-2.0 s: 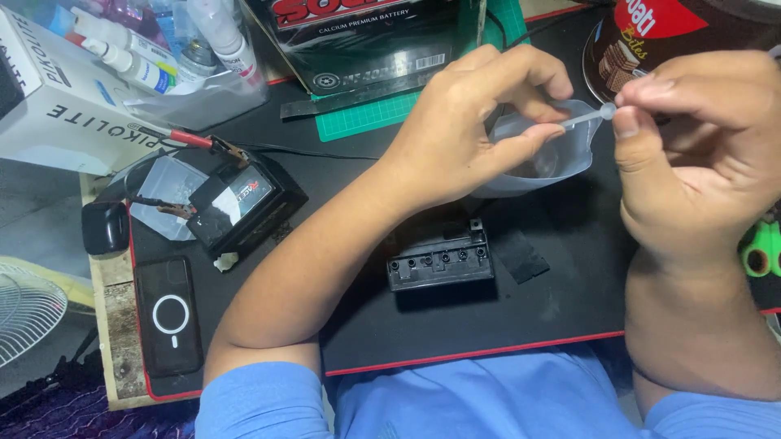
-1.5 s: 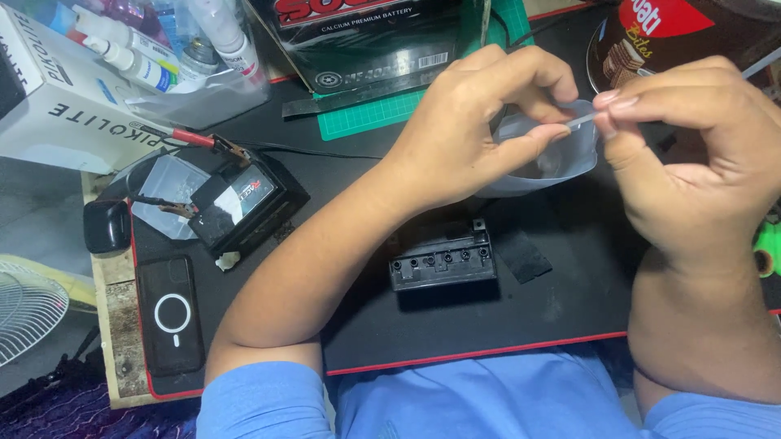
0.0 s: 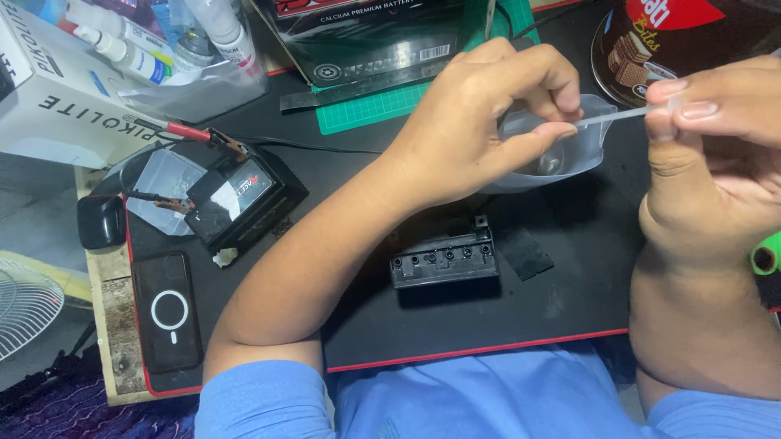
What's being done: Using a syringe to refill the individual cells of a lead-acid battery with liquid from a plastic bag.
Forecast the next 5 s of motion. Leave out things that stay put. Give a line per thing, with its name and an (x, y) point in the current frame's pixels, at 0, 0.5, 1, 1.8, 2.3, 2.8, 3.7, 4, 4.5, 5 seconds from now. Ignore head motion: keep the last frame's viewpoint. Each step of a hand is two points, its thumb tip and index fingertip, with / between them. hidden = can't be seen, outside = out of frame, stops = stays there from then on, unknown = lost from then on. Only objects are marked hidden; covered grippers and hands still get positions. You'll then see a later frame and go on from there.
clear plastic syringe: (582, 123) (581, 124) (581, 125) (581, 124) (582, 115) (588, 105) (623, 93) (645, 82) (638, 143) (459, 259)
left hand: (566, 129)/(561, 113) (564, 130)/(561, 112) (563, 132)/(559, 114) (563, 131)/(558, 114) (568, 123)/(557, 110) (576, 114)/(569, 97) (580, 118)/(603, 39) (483, 161)/(503, 72) (371, 278)/(383, 189) (418, 322)/(413, 207)
right hand: (662, 102)/(689, 120) (660, 105)/(691, 121) (661, 107)/(688, 124) (658, 109)/(687, 126) (624, 105)/(685, 64) (574, 117)/(709, 29) (610, 86)/outside (674, 76)/(682, 44) (670, 147)/(660, 119) (475, 245)/(555, 244)

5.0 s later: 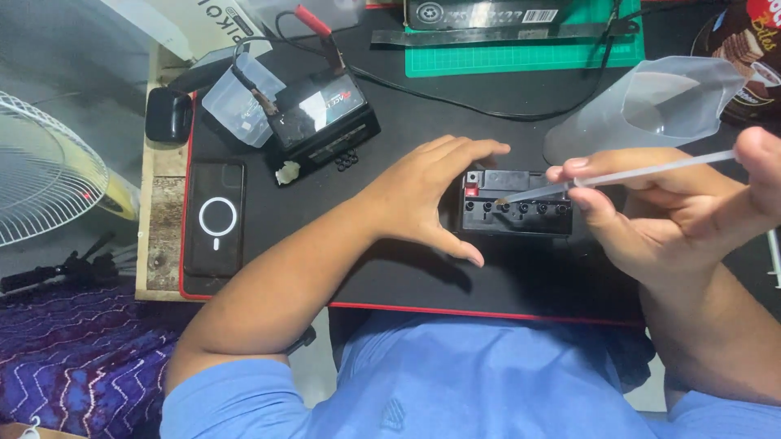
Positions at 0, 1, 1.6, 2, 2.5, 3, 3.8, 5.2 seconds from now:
clear plastic syringe: (578, 184) (557, 186) (557, 186) (554, 190) (556, 190) (548, 192) (536, 195) (768, 101)
left hand: (480, 266)/(504, 151) (480, 258)/(502, 156) (480, 257)/(502, 158) (480, 256)/(499, 164) (481, 256)/(499, 169) (481, 256)/(497, 169) (481, 256)/(498, 169) (520, 208)/(535, 137)
right hand: (578, 187)/(742, 145) (549, 191)/(685, 158) (548, 189)/(683, 152) (549, 194)/(661, 172) (556, 199)/(648, 163) (551, 203)/(613, 169) (548, 199)/(572, 188) outside

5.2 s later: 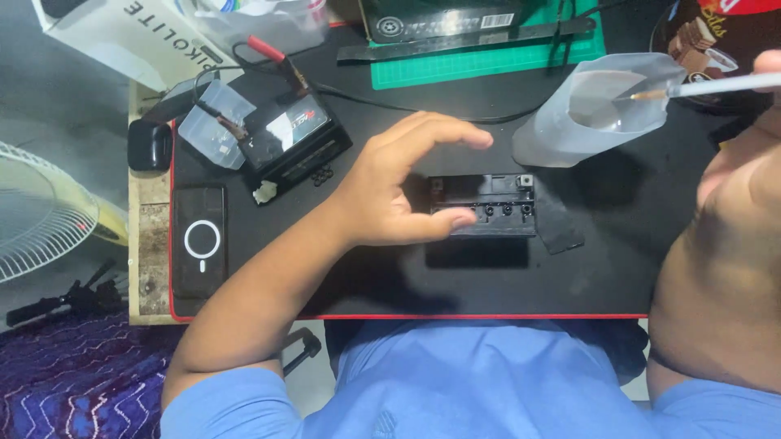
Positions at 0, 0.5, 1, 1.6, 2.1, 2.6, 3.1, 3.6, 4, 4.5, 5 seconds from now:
clear plastic syringe: (722, 85) (674, 76) (655, 65) (648, 70) (654, 68) (663, 70) stops
left hand: (474, 212)/(481, 142) (648, 55)/(660, 5) (653, 79)/outside (658, 73)/(689, 20) (660, 72)/(676, 38) (654, 76)/(673, 38) (645, 80)/(668, 58) (649, 78)/(666, 71) (646, 76)/(668, 71) (640, 80)/(665, 73) (632, 81)/(664, 71)
right hand: outside/(772, 61) (726, 55)/(745, 43) (661, 55)/(672, 57) (661, 61)/(664, 69) (667, 57)/(673, 69) (723, 60)/(751, 76) (761, 63)/outside (760, 64)/outside (759, 64)/outside (747, 80)/outside (740, 77)/outside

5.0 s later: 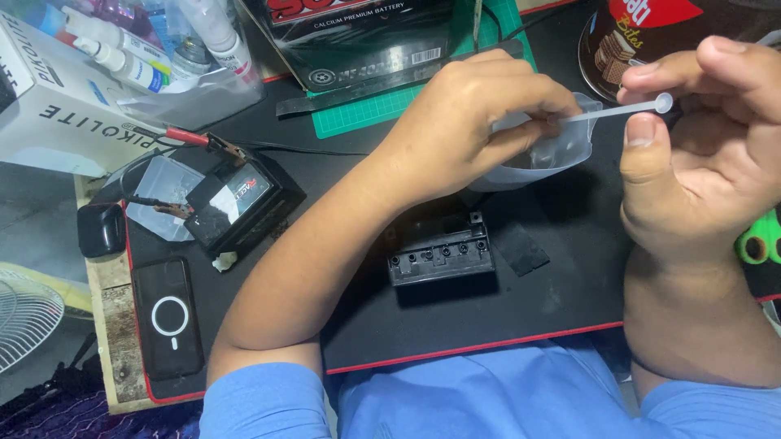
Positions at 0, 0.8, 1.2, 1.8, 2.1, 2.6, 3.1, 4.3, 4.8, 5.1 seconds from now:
clear plastic syringe: (572, 118) (572, 119) (572, 120) (566, 124) (566, 125) (566, 127) (583, 108) (670, 56) (482, 229) (473, 232)
left hand: (544, 126)/(568, 118) (552, 124)/(569, 120) (560, 131)/(569, 120) (557, 133)/(569, 108) (559, 135)/(568, 110) (561, 134)/(569, 109) (572, 112)/(587, 81) (362, 229)/(397, 178) (351, 256)/(391, 211) (367, 272)/(400, 238)
right hand: (639, 117)/(709, 55) (637, 110)/(688, 69) (640, 103)/(686, 87) (641, 100)/(679, 98) (641, 98)/(681, 99) (642, 102)/(679, 99) (571, 114)/(689, 50) (737, 78)/(724, 55) (511, 209)/(601, 189) (505, 216)/(579, 198)

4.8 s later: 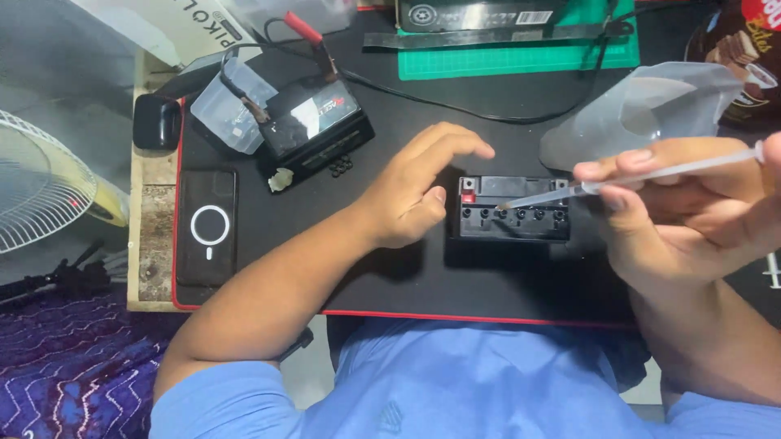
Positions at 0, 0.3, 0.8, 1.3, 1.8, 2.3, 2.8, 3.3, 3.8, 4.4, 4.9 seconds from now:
clear plastic syringe: (591, 188) (578, 190) (572, 190) (563, 187) (564, 194) (562, 199) (564, 198) (557, 199) (549, 201) (541, 204) (576, 196)
left hand: (448, 187)/(488, 156) (458, 207)/(492, 185) (465, 228)/(514, 215) (464, 223)/(504, 212) (452, 208)/(476, 164) (457, 249)/(492, 169) (458, 253)/(491, 172) (459, 254)/(493, 166) (460, 257)/(496, 160) (460, 257)/(495, 159) (470, 258)/(494, 141)
right hand: (616, 178)/outside (604, 185)/(752, 155) (594, 187)/(730, 153) (544, 200)/(690, 151) (547, 198)/(693, 161) (544, 201)/(660, 183) (547, 206)/(667, 169) (549, 205)/(627, 165) (551, 211)/(605, 187) (546, 211)/(578, 200) (606, 192)/(671, 190)

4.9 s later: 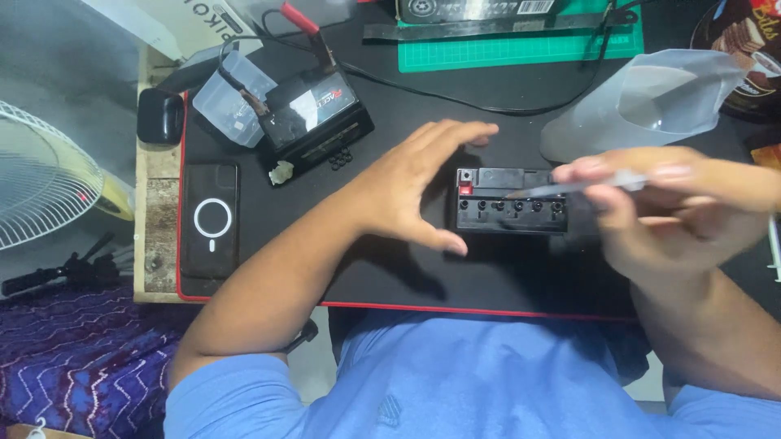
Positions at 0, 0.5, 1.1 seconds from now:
clear plastic syringe: (574, 187) (766, 56) (695, 58)
left hand: (467, 250)/(492, 132) (599, 122)/(607, 88) (720, 75)/outside
right hand: (604, 182)/(668, 178) outside/(780, 16) (707, 47)/(707, 55)

